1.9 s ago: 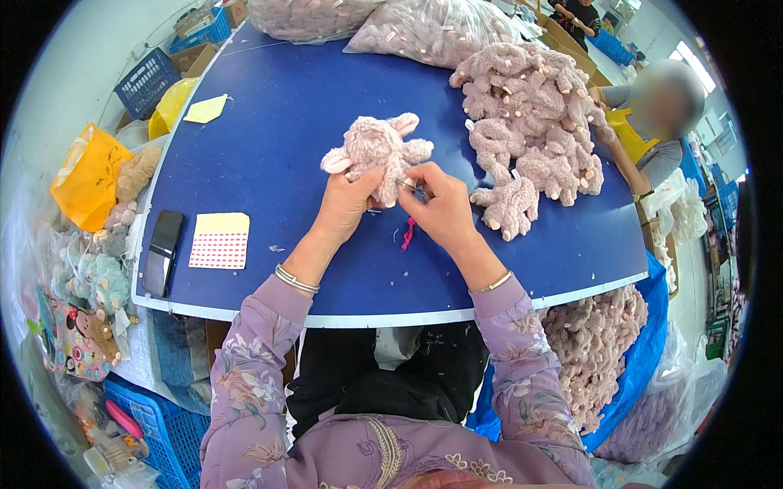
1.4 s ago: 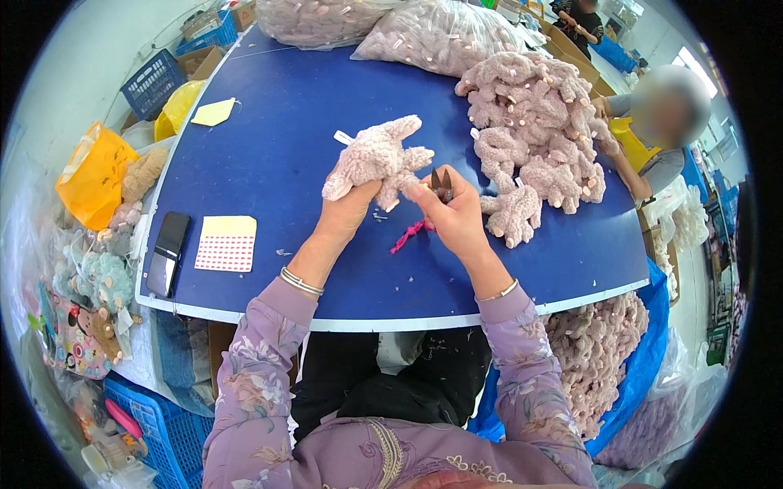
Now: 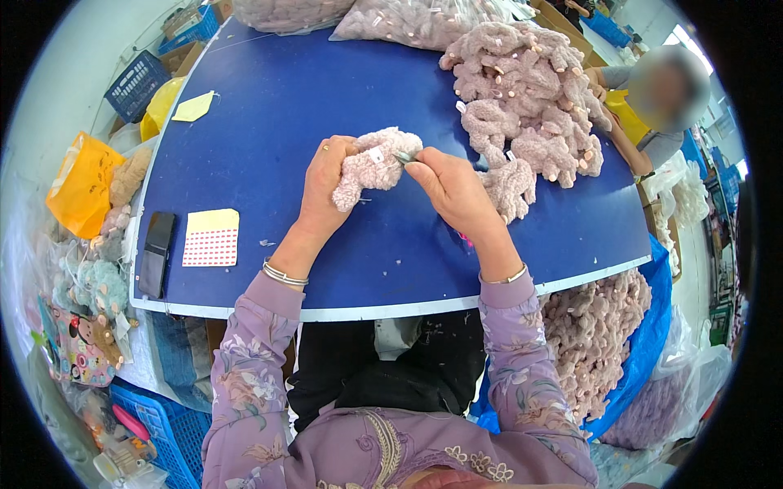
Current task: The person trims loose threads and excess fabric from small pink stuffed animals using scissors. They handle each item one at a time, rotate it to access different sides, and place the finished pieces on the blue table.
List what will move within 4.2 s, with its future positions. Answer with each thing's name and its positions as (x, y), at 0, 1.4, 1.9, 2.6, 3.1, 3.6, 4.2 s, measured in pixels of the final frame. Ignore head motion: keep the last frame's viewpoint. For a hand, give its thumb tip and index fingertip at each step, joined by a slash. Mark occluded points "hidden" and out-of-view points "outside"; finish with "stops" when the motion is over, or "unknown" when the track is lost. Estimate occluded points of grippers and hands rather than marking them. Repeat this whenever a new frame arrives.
thread snips with pink cord: (407, 158) (460, 152) (449, 148) (477, 138) (408, 177) (413, 175) hidden
pink plush bunny: (373, 164) (375, 160) (386, 186) (377, 156) (364, 147) (355, 149) (688, 257)
left hand: (365, 165)/(360, 156) (369, 180)/(376, 160) (368, 202)/(391, 180) (358, 168)/(375, 152) (351, 155)/(372, 155) (352, 141)/(357, 132) (519, 186)/(520, 125)
right hand: (410, 167)/(419, 170) (436, 154)/(428, 158) (427, 152)/(425, 169) (450, 134)/(443, 153) (390, 183)/(400, 161) (394, 185)/(407, 183) (404, 157)/(406, 167)

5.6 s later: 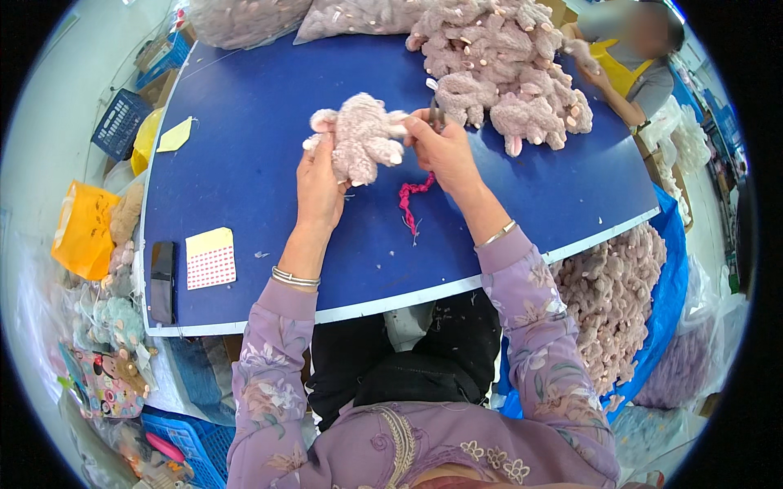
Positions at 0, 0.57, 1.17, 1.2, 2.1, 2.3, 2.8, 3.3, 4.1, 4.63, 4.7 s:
thread snips with pink cord: (437, 117) (411, 137) hidden hidden hidden hidden hidden outside hidden hidden hidden
pink plush bunny: (361, 137) (372, 150) (621, 296) (616, 310) hidden hidden hidden hidden hidden hidden hidden
large blue tarp bag of plush toys: (612, 306) (612, 306) (592, 331) (593, 331) (592, 336) (581, 338) (589, 334) (581, 337) (602, 335) (604, 323) (605, 325)
left hand: (323, 131)/(343, 124) (308, 135)/(303, 121) (585, 294)/(594, 261) (583, 321)/(594, 288) (469, 334)/(468, 334) (476, 344)/(475, 344) (484, 347)/(482, 345) (498, 337)/(496, 336) (487, 345)/(491, 345) (515, 329)/(513, 324) (516, 328)/(514, 323)
right hand: (409, 122)/(406, 125) (405, 151)/(400, 145) (496, 360)/(500, 358) (484, 363)/(488, 362) (540, 427)/(544, 422) (508, 475)/(511, 470) (489, 461)/(490, 454) outside (630, 283)/(630, 281) (491, 401)/(490, 401) (487, 416)/(486, 417)

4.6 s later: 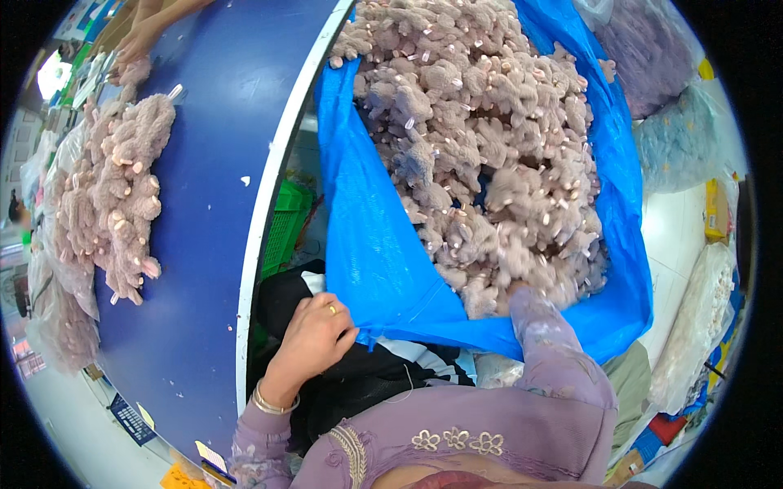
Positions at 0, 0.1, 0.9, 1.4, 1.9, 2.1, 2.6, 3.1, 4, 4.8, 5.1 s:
large blue tarp bag of plush toys: (477, 171) (482, 171) (497, 164) (491, 170) (482, 183) stops
pink plush bunny: hidden hidden hidden hidden hidden hidden hidden hidden hidden (154, 268) (153, 357)
pink plush bunny: hidden hidden hidden hidden hidden hidden hidden hidden hidden (119, 297) (140, 350)
left hand: (354, 331)/(347, 328) (359, 324)/(351, 322) (340, 326)/(337, 325) (341, 318)/(337, 317) (340, 328)/(336, 328) (337, 328)/(333, 328) (343, 324)/(339, 322) (260, 403)/(263, 404) (116, 335)/(113, 320) (159, 298)/(127, 276) (171, 380)/(135, 379)
right hand: (501, 284)/(502, 280) (512, 298)/(515, 296) (375, 138)/(370, 141) (292, 181)/(290, 177) (412, 92)/(411, 85) (449, 111)/(458, 100) (477, 262)/(484, 264) (415, 216)/(418, 216) (154, 328)/(158, 316) (216, 395)/(214, 385) (226, 399)/(224, 389)

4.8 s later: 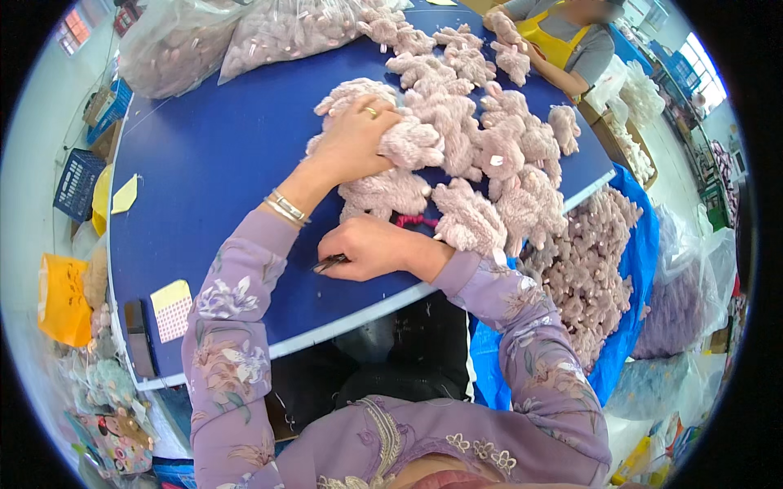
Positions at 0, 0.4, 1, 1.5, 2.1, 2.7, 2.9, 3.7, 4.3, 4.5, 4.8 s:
thread snips with pink cord: (330, 260) (350, 274) (646, 344) (580, 299) (555, 329) (480, 316) (485, 314) (450, 317) (484, 315) (474, 312) (635, 324)
large blue tarp bag of plush toys: (587, 275) (587, 275) (587, 275) (587, 275) (569, 310) (571, 352) stops
pink plush bunny: (470, 220) (470, 220) (470, 220) (472, 232) (446, 265) (414, 318) (406, 316) (394, 308) (394, 306) (405, 307) (688, 278)
pink plush bunny: (407, 142) (302, 175) (316, 227) (299, 236) stops
pink plush bunny: (349, 108) (329, 157) stops
left hand: (388, 159)/(399, 117) (312, 212)/(283, 161) (346, 255)/(340, 225) (468, 257)/(484, 222) (427, 253)/(435, 247) (385, 309)/(399, 298) (368, 314)/(379, 302) (341, 301)/(376, 276) (364, 291)/(377, 277) (379, 292)/(389, 278) (377, 295)/(388, 286)
right hand: (329, 272)/(334, 263) (346, 286)/(354, 276) (668, 345)/(655, 326) (584, 287)/(579, 284) (548, 327)/(548, 331) (449, 327)/(449, 311) (450, 324)/(450, 310) (414, 337)/(416, 307) (480, 304)/(451, 297) (454, 314)/(450, 298) (643, 310)/(634, 289)

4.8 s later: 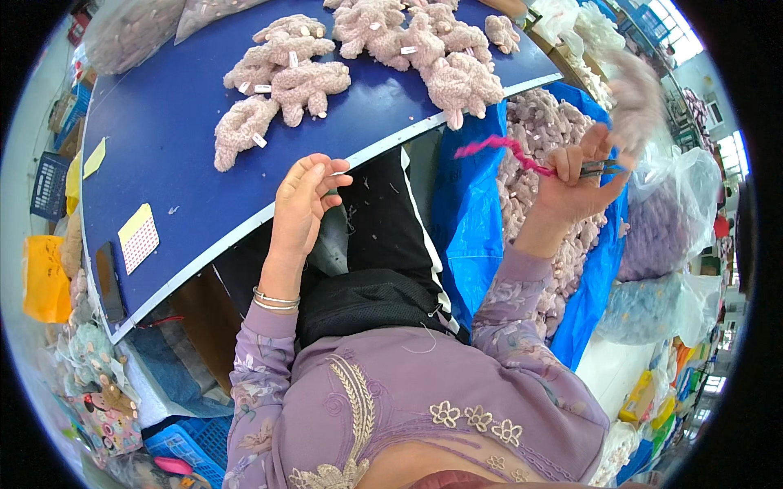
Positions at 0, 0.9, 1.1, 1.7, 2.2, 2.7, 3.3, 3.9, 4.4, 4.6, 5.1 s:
thread snips with pink cord: (597, 167) (451, 155) (434, 155) (436, 152) (494, 156) (393, 169) (410, 173) (400, 175) (439, 160) (398, 178) (439, 185)
pink plush bunny: (462, 86) (374, 158) (360, 168) (358, 160) hidden hidden hidden hidden hidden hidden hidden
pink plush bunny: (243, 128) (243, 128) (243, 128) (243, 128) (250, 124) (331, 155) (337, 162) (356, 162) (375, 182) (377, 192) (385, 183)
left hand: (315, 165)/(326, 159) (376, 193)/(367, 158) (353, 184)/(358, 169) (335, 168)/(342, 155) (257, 143)/(238, 123) (294, 159)/(324, 153) (299, 159)/(328, 153) (339, 177)/(353, 162) (373, 209)/(372, 172) (367, 211)/(371, 179) (361, 207)/(373, 183)
right hand: (600, 152)/(582, 127) (424, 158)/(411, 158) (407, 158)/(399, 167) (411, 155)/(407, 145) (492, 132)/(485, 135) (365, 179)/(359, 164) (384, 174)/(388, 172) (375, 183)/(380, 160) (397, 170)/(399, 164) (380, 182)/(382, 172) (409, 194)/(413, 185)

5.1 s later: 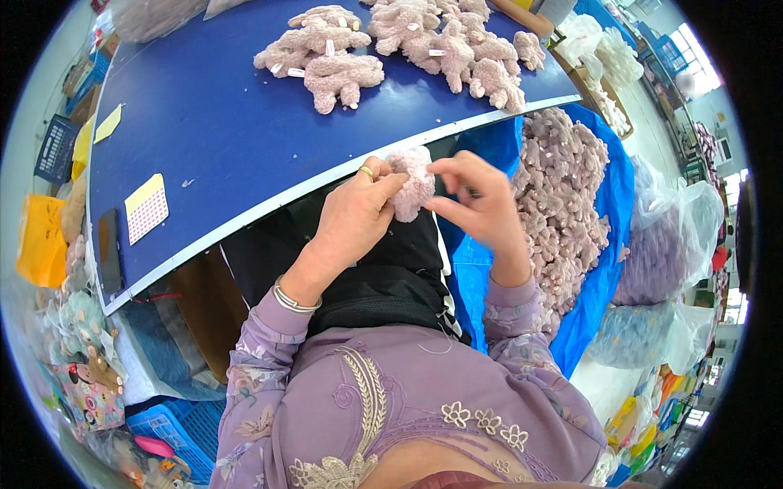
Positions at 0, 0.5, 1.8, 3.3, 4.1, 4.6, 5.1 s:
thread snips with pink cord: (465, 188) (456, 174) (414, 143) (621, 192) (382, 113) (370, 117) (366, 129)
pink plush bunny: (410, 181) (387, 133) (348, 134) (695, 159) hidden hidden hidden
pink plush bunny: (341, 77) (341, 77) (341, 77) (347, 73) (338, 123) (315, 140) (306, 131)
left hand: (384, 201)/(399, 180) (389, 178)/(392, 156) (362, 146)/(358, 152) (349, 94)/(340, 70) (330, 151)/(322, 136) (334, 163)/(321, 141) (315, 152)/(306, 135)
right hand: (435, 194)/(440, 186) (430, 174)/(434, 177) (409, 125)/(391, 149) (636, 182)/(624, 173) (371, 120)/(370, 109) (348, 121)/(346, 129) (366, 128)/(364, 147)

